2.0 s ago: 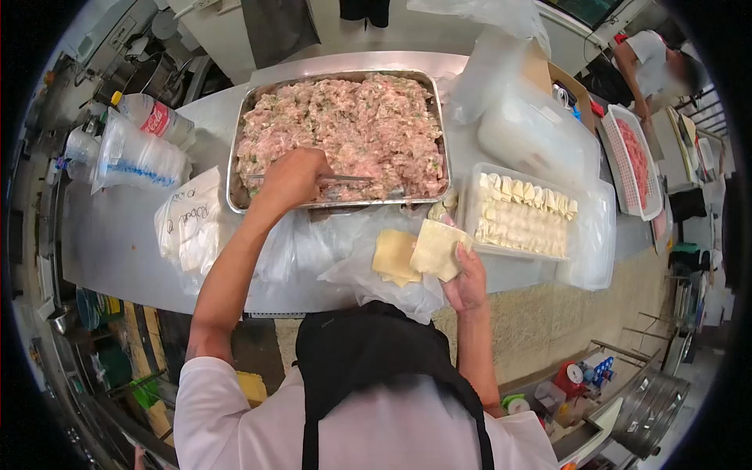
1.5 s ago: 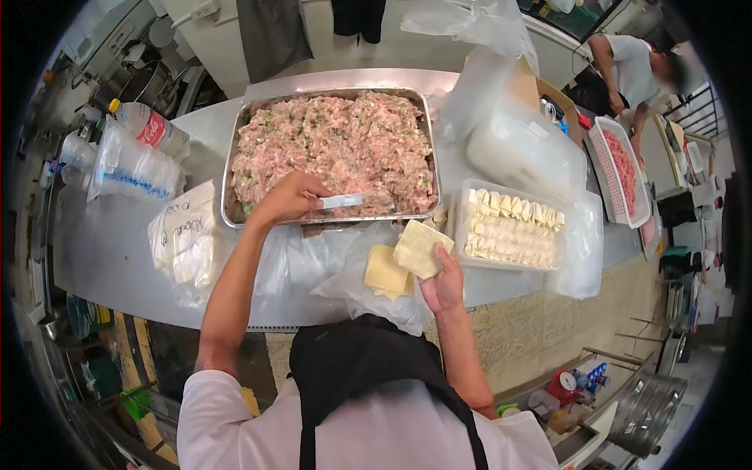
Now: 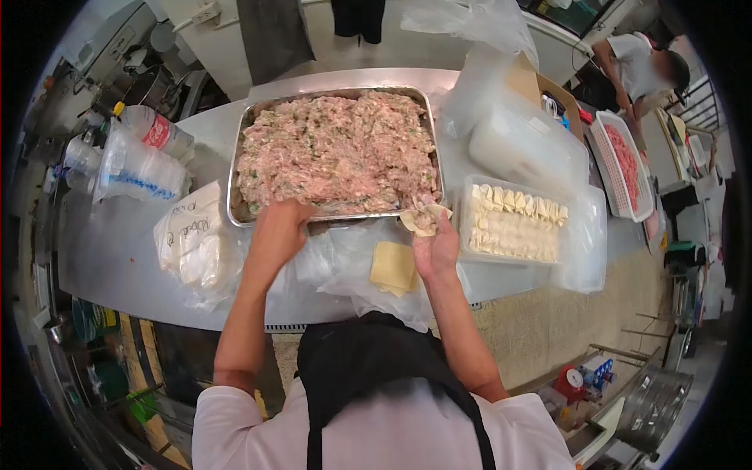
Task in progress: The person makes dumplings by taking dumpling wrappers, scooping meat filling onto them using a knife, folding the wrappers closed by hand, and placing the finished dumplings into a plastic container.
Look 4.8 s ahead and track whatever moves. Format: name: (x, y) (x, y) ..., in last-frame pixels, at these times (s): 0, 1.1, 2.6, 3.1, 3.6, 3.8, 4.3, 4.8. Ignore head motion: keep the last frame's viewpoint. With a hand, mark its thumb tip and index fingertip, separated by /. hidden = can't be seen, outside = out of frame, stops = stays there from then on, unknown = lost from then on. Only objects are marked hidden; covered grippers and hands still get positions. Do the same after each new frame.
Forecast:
metal knife: (320, 215) (382, 237) (348, 233) (330, 236) (320, 235) (327, 235) (380, 243) (387, 239)
yellow dumpling wrapper: (424, 219) (411, 220) (502, 213) hidden hidden hidden hidden hidden
left hand: (300, 221)/(315, 209) (362, 256)/(376, 243) (323, 260)/(335, 239) (311, 263)/(319, 241) (310, 257)/(313, 235) (317, 255)/(319, 232) (382, 273)/(373, 265) (385, 268)/(383, 258)
right hand: (443, 207)/(429, 194) (432, 211)/(413, 197) (492, 215)/(507, 200) (478, 223)/(489, 213) (383, 277)/(390, 271) (381, 278)/(388, 273) (394, 264)/(394, 268) (394, 268)/(396, 269)

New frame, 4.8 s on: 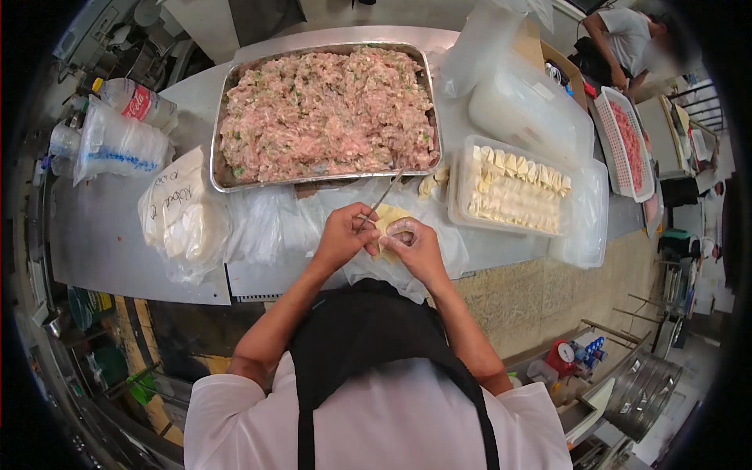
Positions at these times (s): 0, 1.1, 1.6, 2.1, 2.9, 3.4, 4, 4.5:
metal knife: (380, 201) (381, 201) (374, 200) (357, 182) (332, 155) (338, 164) (351, 182) (321, 150)
yellow dumpling wrapper: (387, 227) (385, 234) (392, 223) (460, 222) (452, 213) (432, 194) (405, 168) (401, 172)
left hand: (378, 233)/(376, 222) (384, 234)/(379, 219) (376, 229)/(372, 218) (357, 236)/(354, 223) (325, 162)/(340, 152) (328, 173)/(344, 162) (314, 208)/(338, 190) (296, 184)/(313, 153)
right hand: (388, 233)/(390, 233) (392, 230)/(388, 228) (408, 228)/(405, 227) (499, 224)/(483, 203) (482, 211)/(462, 187) (459, 187)/(441, 171) (419, 156)/(403, 146) (425, 161)/(406, 152)

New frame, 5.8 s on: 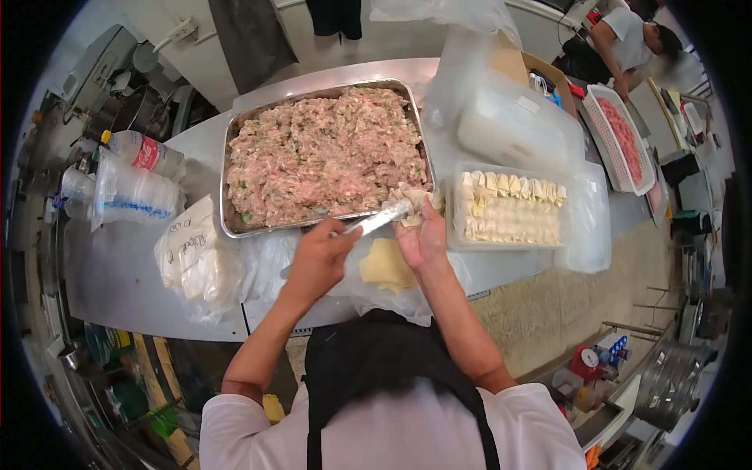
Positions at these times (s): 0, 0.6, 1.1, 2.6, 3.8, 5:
metal knife: (369, 224) (341, 222) (330, 222) (295, 231) (334, 214) (370, 246)
yellow dumpling wrapper: (412, 206) (420, 227) (507, 208) hidden hidden hidden
yellow dumpling wrapper: (384, 263) (384, 263) (384, 263) (385, 261) (407, 220) (393, 228)
left hand: (349, 245)/(363, 229) (311, 260)/(326, 234) (307, 259)/(317, 232) (285, 252)/(292, 233) (322, 223)/(333, 215) (341, 265)/(357, 253)
right hand: (423, 196)/(405, 185) (410, 227)/(412, 214) (507, 206)/(508, 208) (398, 258)/(398, 252) (425, 212)/(406, 200) (392, 236)/(388, 210)

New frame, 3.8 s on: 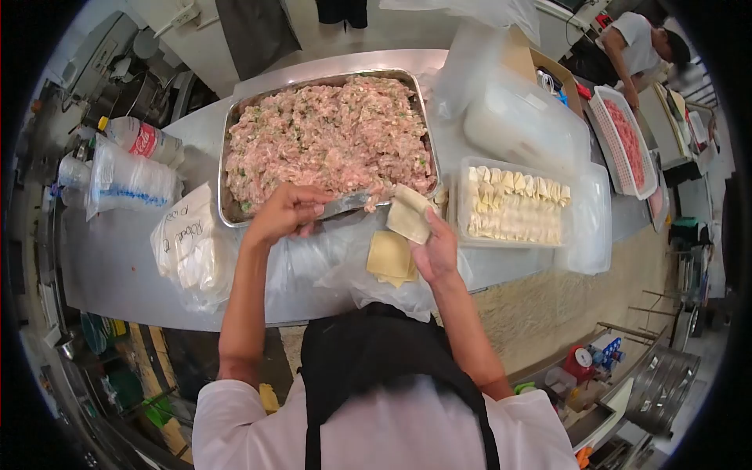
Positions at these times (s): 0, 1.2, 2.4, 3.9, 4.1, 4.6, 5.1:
metal knife: (336, 206) (373, 240) (325, 226) (348, 243) (354, 243) (377, 240) (379, 234)
yellow dumpling wrapper: (410, 214) (396, 221) (523, 197) hidden hidden hidden hidden
left hand: (323, 214)/(335, 206) (342, 259)/(359, 246) (305, 255)/(314, 233) (340, 262)/(343, 251) (345, 266)/(345, 258) (386, 265)/(381, 254) (375, 264)/(371, 255)
right hand: (429, 207)/(410, 193) (395, 230)/(392, 203) (514, 198)/(521, 188) (392, 274)/(393, 266) (391, 269)/(395, 266) (397, 260)/(397, 259) (428, 248)/(423, 252)

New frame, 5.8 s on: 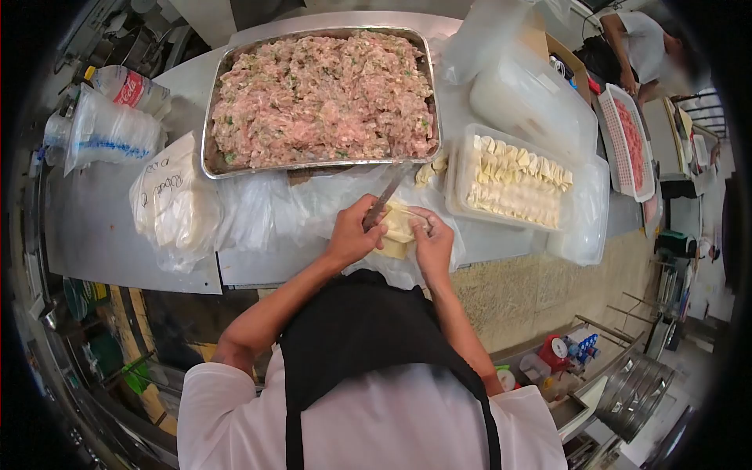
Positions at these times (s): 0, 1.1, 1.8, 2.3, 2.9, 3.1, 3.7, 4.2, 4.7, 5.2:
metal knife: (381, 202) (344, 149) (322, 148) (367, 162) (374, 177) (370, 187) (372, 198) (325, 165) (321, 167) (305, 170)
yellow dumpling wrapper: (398, 221) (433, 231) (430, 215) (401, 170) (419, 174) (419, 167) (403, 182) (560, 187) (540, 172) hidden
left hand: (386, 227)/(383, 213) (337, 150)/(355, 144) (298, 150)/(310, 143) (334, 174)/(353, 164) (340, 201)/(357, 185) (340, 208)/(360, 195) (335, 216)/(356, 202) (287, 202)/(304, 175) (286, 204)/(300, 177) (279, 205)/(289, 177)
right hand: (410, 223)/(412, 210) (447, 233)/(440, 205) (439, 212)/(432, 188) (428, 161)/(404, 143) (436, 161)/(418, 146) (440, 156)/(422, 142) (395, 196)/(403, 159) (548, 174)/(542, 188) (525, 168)/(538, 160) (517, 180)/(526, 172)

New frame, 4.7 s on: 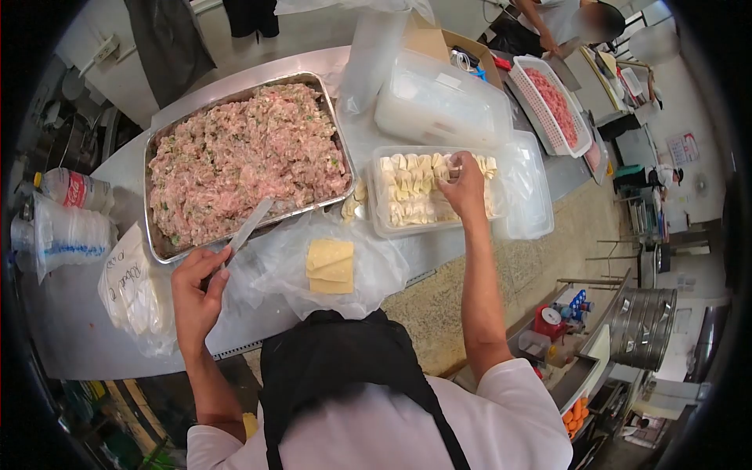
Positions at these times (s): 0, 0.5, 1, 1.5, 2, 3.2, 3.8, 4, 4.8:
metal knife: (241, 237) (230, 243) (220, 253) (291, 233) (287, 243) (222, 231) (214, 245) stops
yellow dumpling wrapper: (330, 255) (330, 255) (319, 254) (337, 245) (332, 260) (348, 239) (313, 256) (307, 264) (303, 266)
left hand: (225, 276)/(229, 249) (220, 278)/(221, 252) (220, 271)/(221, 250) (306, 256)/(297, 231) (304, 265)/(297, 241) (211, 248)/(214, 237) (302, 261)/(300, 255) (304, 267)/(301, 262) (295, 266)/(292, 259)
right hand: (441, 172)/(451, 160) (430, 188)/(437, 178) (331, 245)/(332, 241) (350, 229)/(346, 221) (345, 252)/(347, 247) (366, 228)/(347, 226) (324, 253)/(332, 234) (315, 266)/(317, 256) (309, 282)/(316, 267)

